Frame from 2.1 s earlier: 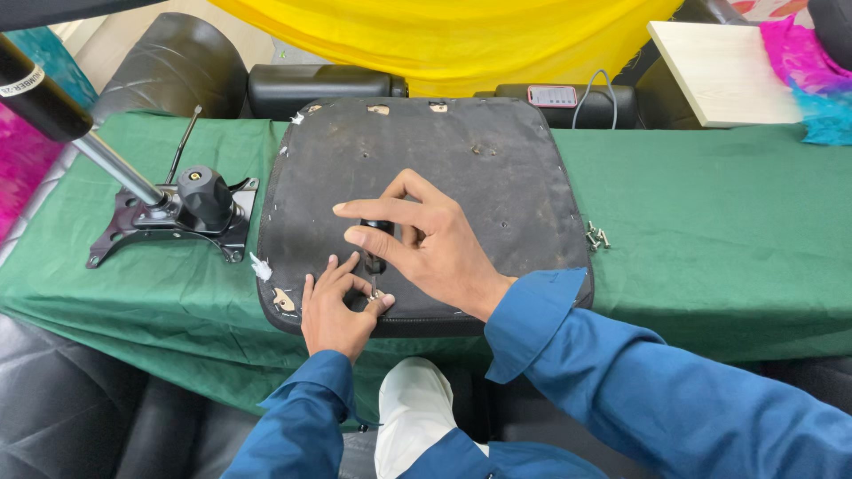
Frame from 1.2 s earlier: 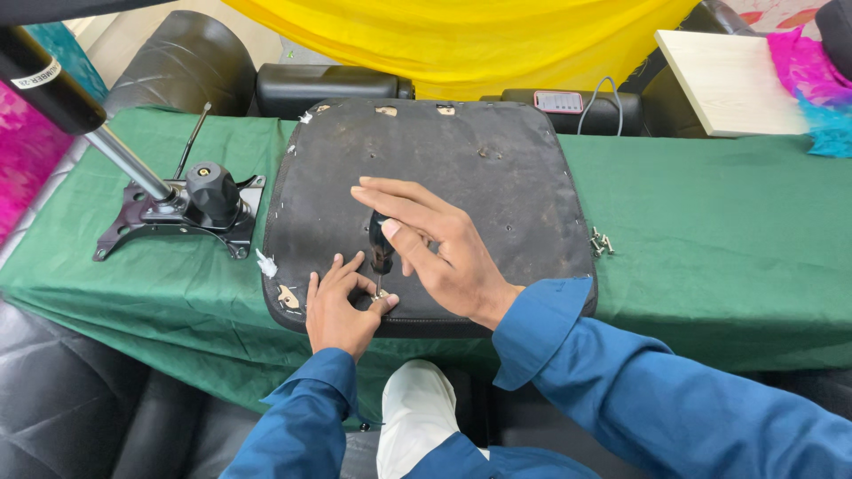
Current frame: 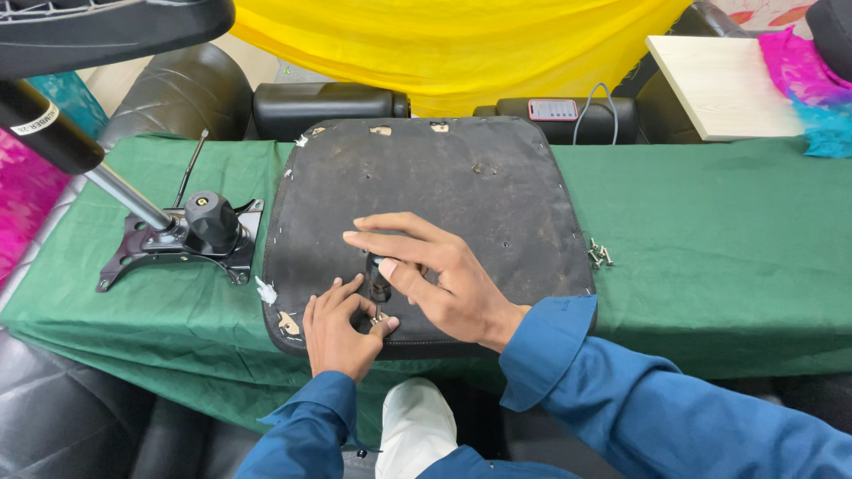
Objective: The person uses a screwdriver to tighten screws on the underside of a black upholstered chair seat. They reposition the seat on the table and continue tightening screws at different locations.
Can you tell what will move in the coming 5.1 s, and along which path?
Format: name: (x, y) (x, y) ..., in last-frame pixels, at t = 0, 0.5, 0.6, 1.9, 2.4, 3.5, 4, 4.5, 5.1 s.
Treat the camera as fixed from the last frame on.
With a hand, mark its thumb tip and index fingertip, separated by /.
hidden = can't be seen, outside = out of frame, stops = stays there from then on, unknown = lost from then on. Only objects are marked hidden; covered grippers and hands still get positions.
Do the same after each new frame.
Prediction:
black-handled screwdriver: (379, 283) (377, 290) (379, 285) (365, 294) (379, 290) (382, 287) (379, 290) (380, 290) (379, 283)
right hand: (386, 269)/(354, 243) (382, 280)/(352, 254) (383, 273)/(352, 248) (359, 287)/(337, 264) (371, 280)/(347, 258) (369, 279)/(356, 251) (369, 279)/(351, 255) (373, 282)/(360, 255) (371, 272)/(351, 251)

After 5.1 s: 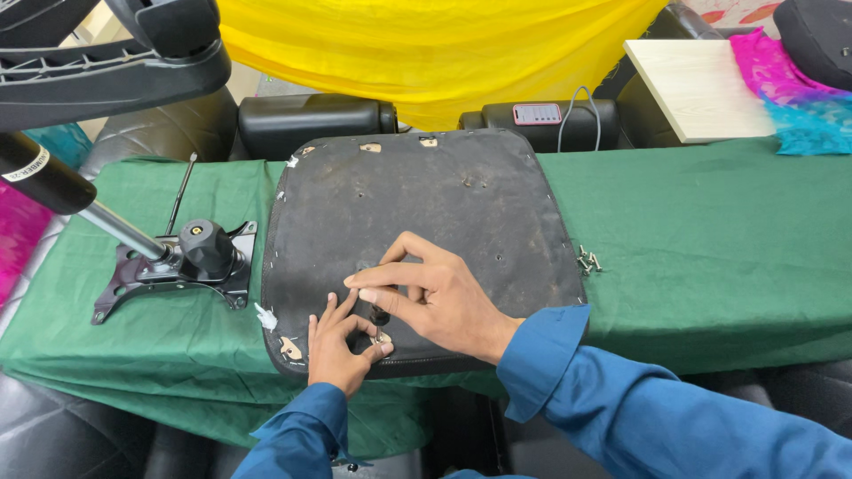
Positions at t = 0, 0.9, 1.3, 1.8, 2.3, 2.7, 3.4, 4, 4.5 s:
right hand: (371, 299)/(350, 280) (382, 299)/(348, 271) (375, 305)/(356, 280) (371, 307)/(353, 284) (373, 299)/(347, 281) (383, 291)/(349, 261) (377, 296)/(353, 272) (364, 303)/(345, 275) (364, 299)/(345, 278)

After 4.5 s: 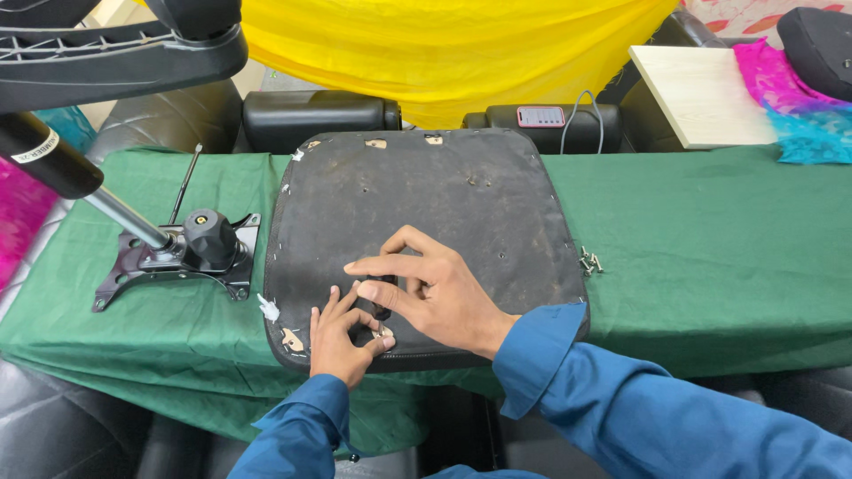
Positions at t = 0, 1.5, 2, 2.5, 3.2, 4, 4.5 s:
right hand: (370, 291)/(352, 269) (376, 284)/(358, 266) (372, 291)/(359, 266) (377, 289)/(360, 267) (385, 289)/(358, 262) (393, 288)/(365, 255) (391, 286)/(364, 255)

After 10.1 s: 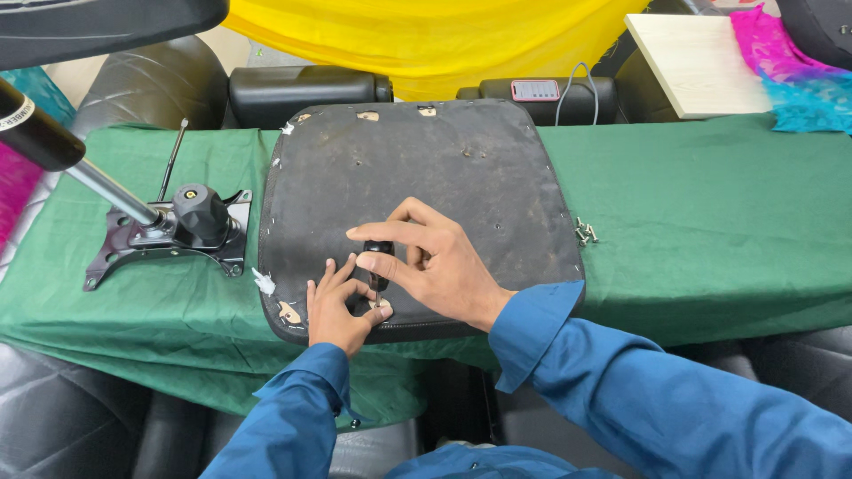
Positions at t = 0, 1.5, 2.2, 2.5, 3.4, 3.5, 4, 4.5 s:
black-handled screwdriver: (378, 273) (366, 273) (373, 263) (371, 264) (531, 176) (563, 179) (628, 220) (625, 231)
left hand: (389, 311)/(372, 304) (389, 313)/(375, 308) (389, 310)/(375, 306) (388, 311)/(374, 307) (388, 298)/(372, 291) (393, 289)/(376, 274) (452, 294)/(436, 229) unknown
right hand: (370, 261)/(355, 234) (370, 257)/(349, 231) (377, 258)/(354, 219) (376, 260)/(354, 220) (577, 185)/(574, 196) (602, 197)/(595, 209) (656, 239)/(650, 243) (634, 260)/(643, 267)

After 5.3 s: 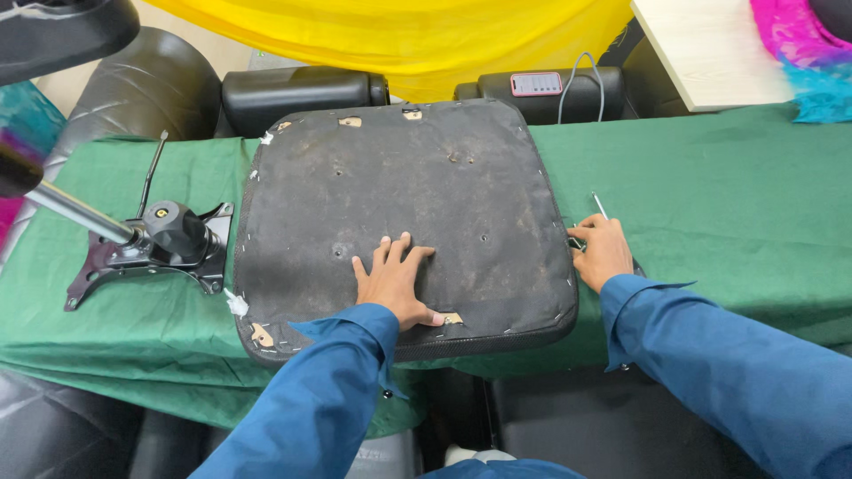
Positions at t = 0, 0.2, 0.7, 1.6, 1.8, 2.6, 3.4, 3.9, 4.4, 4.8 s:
small silver screw: hidden hidden hidden (568, 196) (519, 186) (383, 259) (240, 327) (256, 334) stops
left hand: (442, 325)/(430, 251) (441, 326)/(430, 252) (443, 326)/(430, 251) (445, 325)/(431, 252) (446, 298)/(424, 241) (381, 264)/(379, 254) (243, 330)/(231, 319) (251, 336)/(251, 324) (259, 336)/(252, 319) (263, 335)/(252, 326)
right hand: (573, 251)/(568, 233) (573, 251)/(569, 236) (574, 246)/(570, 235) (566, 204)/(570, 200) (522, 193)/(524, 186) (409, 258)/(410, 261) (411, 304)/(412, 302) (420, 303)/(421, 301) (456, 268)/(456, 255) (607, 253)/(632, 226)

